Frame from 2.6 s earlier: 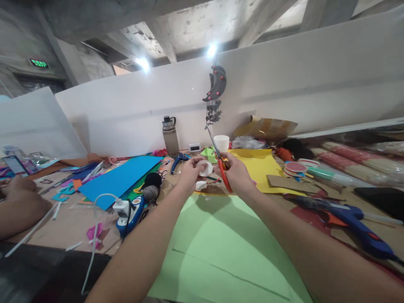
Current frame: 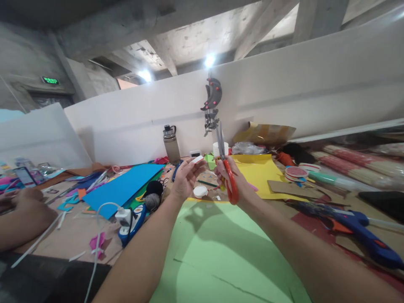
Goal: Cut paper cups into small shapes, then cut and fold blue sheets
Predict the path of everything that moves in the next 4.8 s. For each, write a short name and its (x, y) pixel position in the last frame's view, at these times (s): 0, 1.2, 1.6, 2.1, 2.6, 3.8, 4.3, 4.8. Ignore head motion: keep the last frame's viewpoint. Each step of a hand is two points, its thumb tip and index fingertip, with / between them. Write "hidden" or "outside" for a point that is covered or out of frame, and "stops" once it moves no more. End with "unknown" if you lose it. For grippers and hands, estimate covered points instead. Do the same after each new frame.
scissors with red and yellow handles: (227, 168) (210, 188) stops
white paper cup bottom: (198, 160) (183, 158) (184, 158) (184, 158) (184, 158) (179, 159) stops
left hand: (195, 162)/(198, 158) (181, 158)/(183, 156) (182, 158)/(183, 157) (182, 158)/(183, 156) (184, 158)/(183, 157) (174, 161)/(179, 155) stops
right hand: (213, 161)/(215, 160) (194, 185)/(202, 193) (194, 185)/(201, 193) (194, 186)/(201, 192) (196, 185)/(202, 193) (196, 185)/(205, 194) stops

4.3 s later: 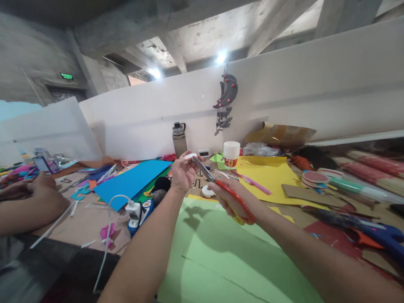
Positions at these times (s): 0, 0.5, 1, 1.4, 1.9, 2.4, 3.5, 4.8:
scissors with red and yellow handles: (222, 185) (222, 185) (223, 185) (230, 174) (238, 163) (241, 165) (225, 180) (222, 181)
white paper cup bottom: (191, 157) (191, 157) (192, 156) (191, 164) (214, 168) (216, 172) (193, 160) (192, 161)
left hand: (185, 158)/(190, 151) (185, 158)/(191, 151) (186, 154)/(190, 156) (191, 155)/(191, 160) (222, 169)/(220, 168) unknown

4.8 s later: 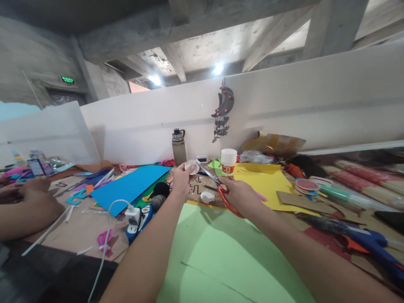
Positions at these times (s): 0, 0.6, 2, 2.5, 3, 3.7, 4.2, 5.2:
scissors with red and yellow handles: (220, 187) (220, 186) (221, 187) (228, 181) (235, 175) (234, 185) (259, 191) (259, 191)
white paper cup bottom: (192, 167) (192, 166) (193, 169) (209, 176) (208, 174) (202, 172) (198, 167) (214, 170)
white paper cup bottom with red print: (208, 197) (208, 197) (208, 197) (208, 197) (208, 197) (208, 197) (211, 189) (219, 170)
left hand: (197, 163)/(194, 162) (197, 164)/(194, 163) (195, 164)/(195, 164) (215, 182)/(212, 170) (211, 175)/(207, 172) (206, 179)/(201, 168) (201, 170)/(197, 164) (222, 180)/(214, 165)

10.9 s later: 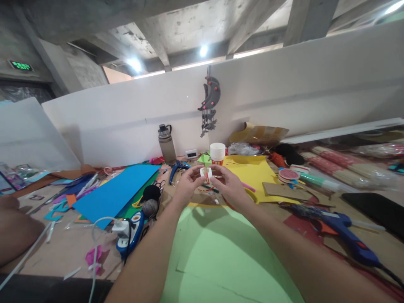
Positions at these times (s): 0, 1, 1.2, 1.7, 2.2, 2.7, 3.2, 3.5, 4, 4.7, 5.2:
left hand: (206, 178)/(204, 167) (206, 181)/(205, 167) (207, 180)/(204, 166) (209, 184)/(205, 168) (201, 173)/(200, 167) (204, 174)/(203, 172) (200, 169)/(203, 173) (200, 168)/(207, 172) (200, 168)/(203, 168) (202, 170)/(204, 167) (202, 170)/(204, 166)

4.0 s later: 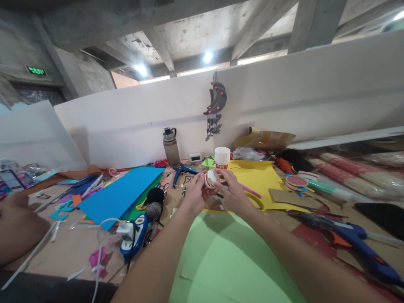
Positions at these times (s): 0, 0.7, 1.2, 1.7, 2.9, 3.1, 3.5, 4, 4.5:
left hand: (205, 172)/(209, 172) (207, 173)/(209, 170) (208, 174)/(209, 170) (209, 178)/(209, 167) (212, 180)/(211, 165) (213, 182)/(211, 164) (214, 184)/(210, 164) (213, 185)/(209, 166) (206, 173)/(215, 176)
right hand: (215, 181)/(212, 170) (212, 185)/(210, 169) (215, 186)/(211, 171) (213, 185)/(212, 170) (213, 184)/(214, 168) (213, 184)/(213, 168) (213, 184)/(214, 165) (214, 182)/(212, 167) (220, 175)/(212, 169)

